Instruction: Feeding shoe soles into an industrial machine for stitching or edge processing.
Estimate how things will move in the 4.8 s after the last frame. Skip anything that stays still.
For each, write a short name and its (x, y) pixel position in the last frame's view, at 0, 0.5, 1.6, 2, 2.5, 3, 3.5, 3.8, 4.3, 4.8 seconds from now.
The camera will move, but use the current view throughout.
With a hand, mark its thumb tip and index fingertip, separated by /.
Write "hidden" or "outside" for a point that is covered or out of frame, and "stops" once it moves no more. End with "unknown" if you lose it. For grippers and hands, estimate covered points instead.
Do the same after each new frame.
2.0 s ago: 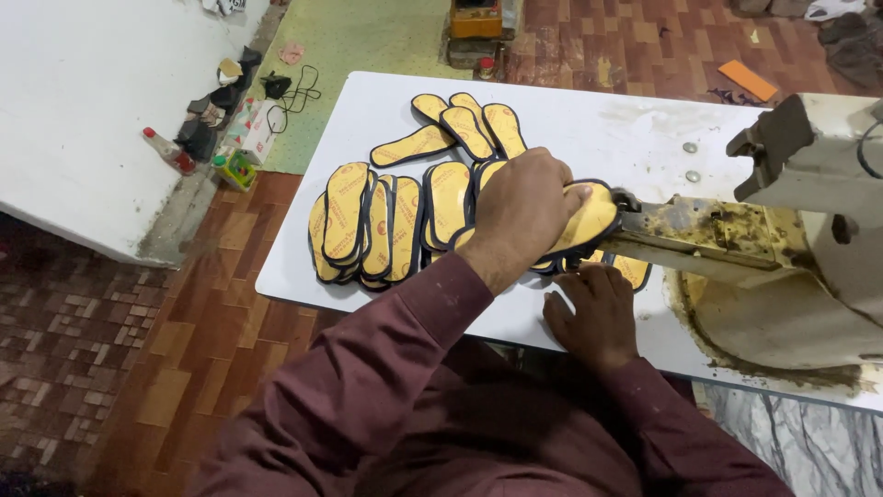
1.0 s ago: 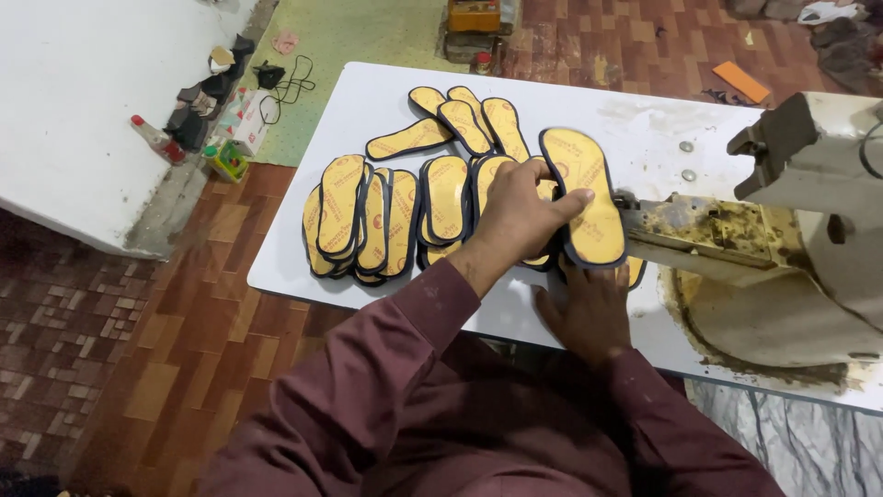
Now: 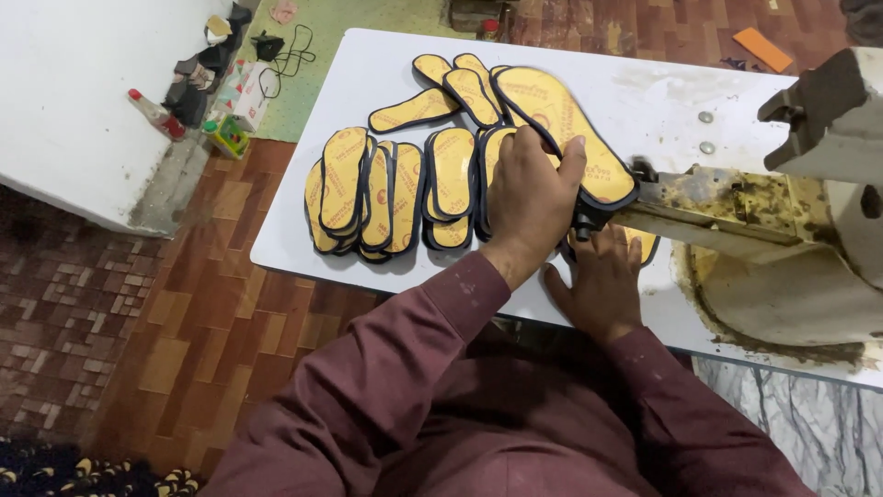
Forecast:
yellow shoe sole with black edging: (566, 138) (546, 148) (556, 163) (549, 187) (570, 227) (626, 227) (619, 201) (610, 181) (513, 81) (471, 85)
yellow shoe sole with black edging: (495, 159) (495, 159) (495, 159) (495, 159) (495, 159) (495, 159) (495, 159) (495, 159) (495, 159) (557, 147)
left hand: (577, 144)/(549, 156) (577, 159)/(553, 175) (603, 151)/(610, 152) (594, 157)/(593, 177) (600, 167)/(578, 191) (613, 199)/(576, 165) (601, 194)/(571, 143) (595, 169)/(566, 137) (493, 77)/(493, 93) (524, 177)/(483, 125)

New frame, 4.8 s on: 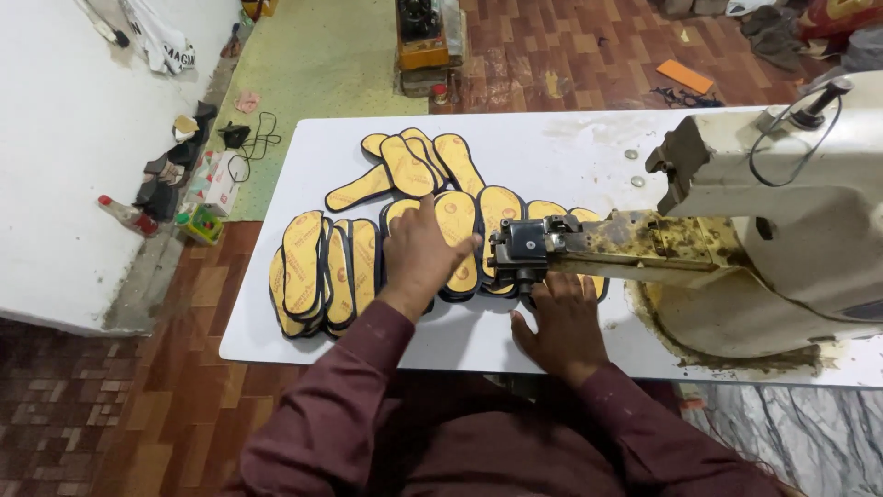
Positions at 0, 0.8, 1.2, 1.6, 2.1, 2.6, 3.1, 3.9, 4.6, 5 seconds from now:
yellow shoe sole with black edging: (457, 240) (492, 324) (514, 342) (531, 331) (532, 250) (545, 248) (539, 227) (488, 212) (490, 225) (491, 225)
left hand: (472, 238)/(427, 196) (481, 327)/(473, 283) (518, 310)/(526, 284) (526, 341)/(522, 292) (525, 232)/(504, 218) (535, 239)/(507, 216) (539, 224)/(515, 232) (510, 217)/(485, 240) (525, 217)/(520, 209) (530, 222)/(537, 210)
right hand: (514, 316)/(533, 293) (513, 323)/(509, 328) (548, 321)/(515, 309) (542, 311)/(524, 321) (544, 317)/(556, 293) (526, 317)/(551, 289) (529, 317)/(546, 281) stops

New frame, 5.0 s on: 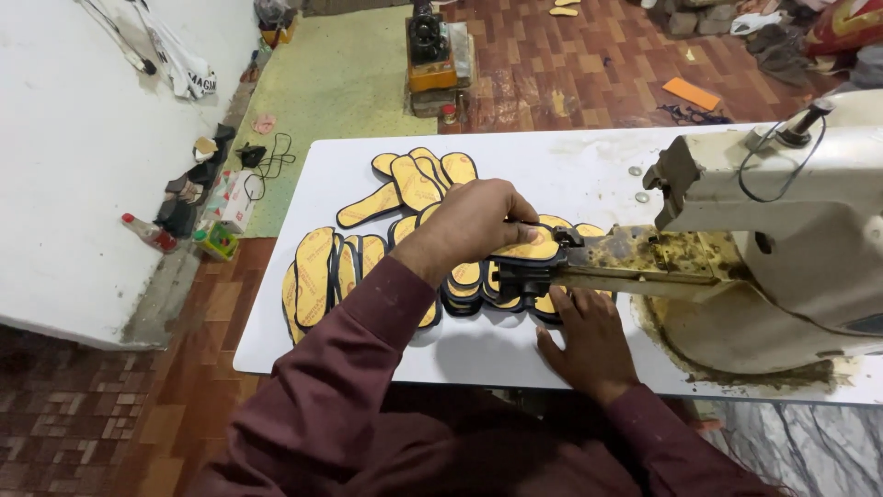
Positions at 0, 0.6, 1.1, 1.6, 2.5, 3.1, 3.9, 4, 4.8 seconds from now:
yellow shoe sole with black edging: (490, 239) (493, 261) (536, 295) (538, 256) (491, 233) (487, 239) (501, 256) (513, 284) (513, 225)
left hand: (532, 236)/(539, 225) (531, 244)/(522, 241) (545, 294)/(516, 262) (542, 255)/(513, 230) (510, 232)/(484, 249) (512, 229)/(450, 174) (533, 241)/(517, 239) (538, 240)/(513, 239) (494, 202)/(492, 213)

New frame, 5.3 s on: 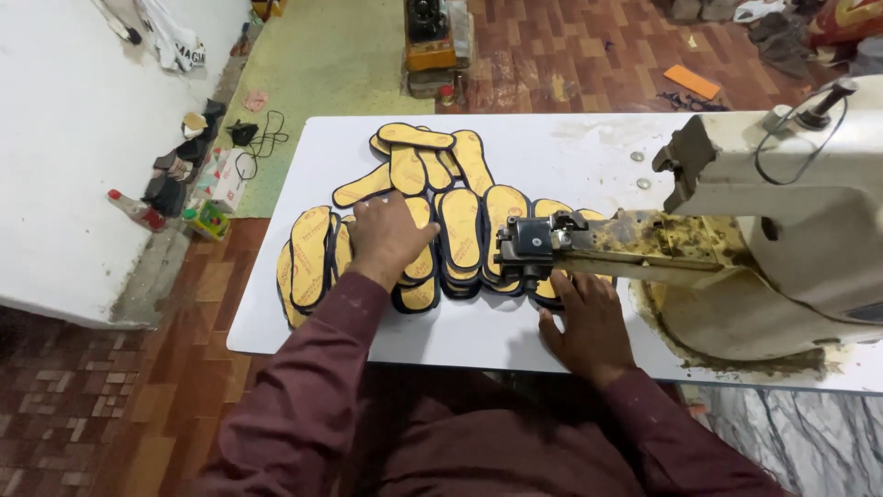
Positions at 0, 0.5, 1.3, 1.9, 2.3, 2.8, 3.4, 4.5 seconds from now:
yellow shoe sole with black edging: (418, 239) (405, 224) (517, 301) (535, 297) (522, 237) (535, 236) (544, 232) (519, 187)
left hand: (433, 226)/(398, 206) (415, 232)/(380, 182) (514, 295)/(520, 266) (542, 310)/(520, 288) (524, 227)/(504, 227) (536, 232)/(508, 213) (544, 232)/(521, 217) (524, 196)/(500, 213)
right hand: (544, 314)/(554, 274) (545, 314)/(552, 274) (558, 292)/(527, 311) (553, 303)/(557, 333) (571, 299)/(552, 323) (534, 306)/(563, 287) (533, 312)/(547, 281) (540, 310)/(551, 272)

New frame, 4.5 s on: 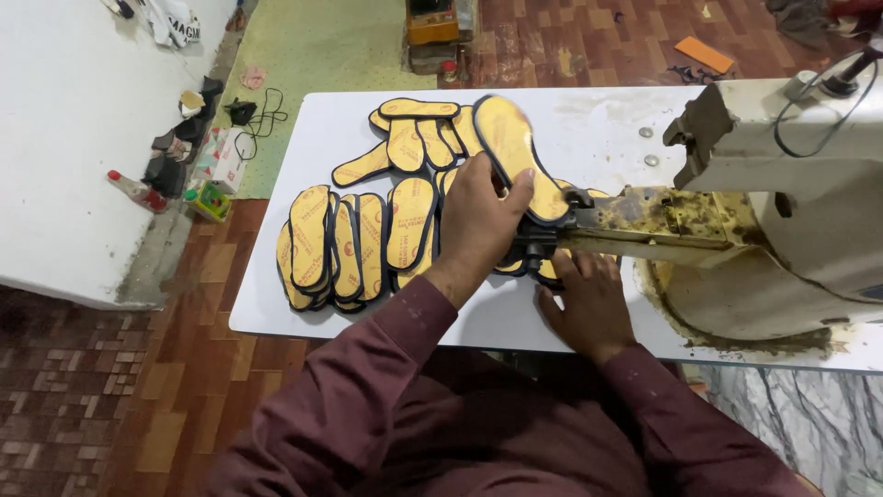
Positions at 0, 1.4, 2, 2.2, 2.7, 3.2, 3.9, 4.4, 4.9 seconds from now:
yellow shoe sole with black edging: (521, 162) (502, 196) (513, 217) (528, 252) (545, 236) (537, 197) (503, 197) stops
left hand: (527, 171)/(502, 189) (546, 188)/(549, 185) (545, 192)/(536, 204) (553, 207)/(526, 214) (545, 239)/(522, 215) (546, 196)/(528, 196) (534, 195)/(509, 211) (535, 189)/(531, 164) (542, 188)/(553, 173)

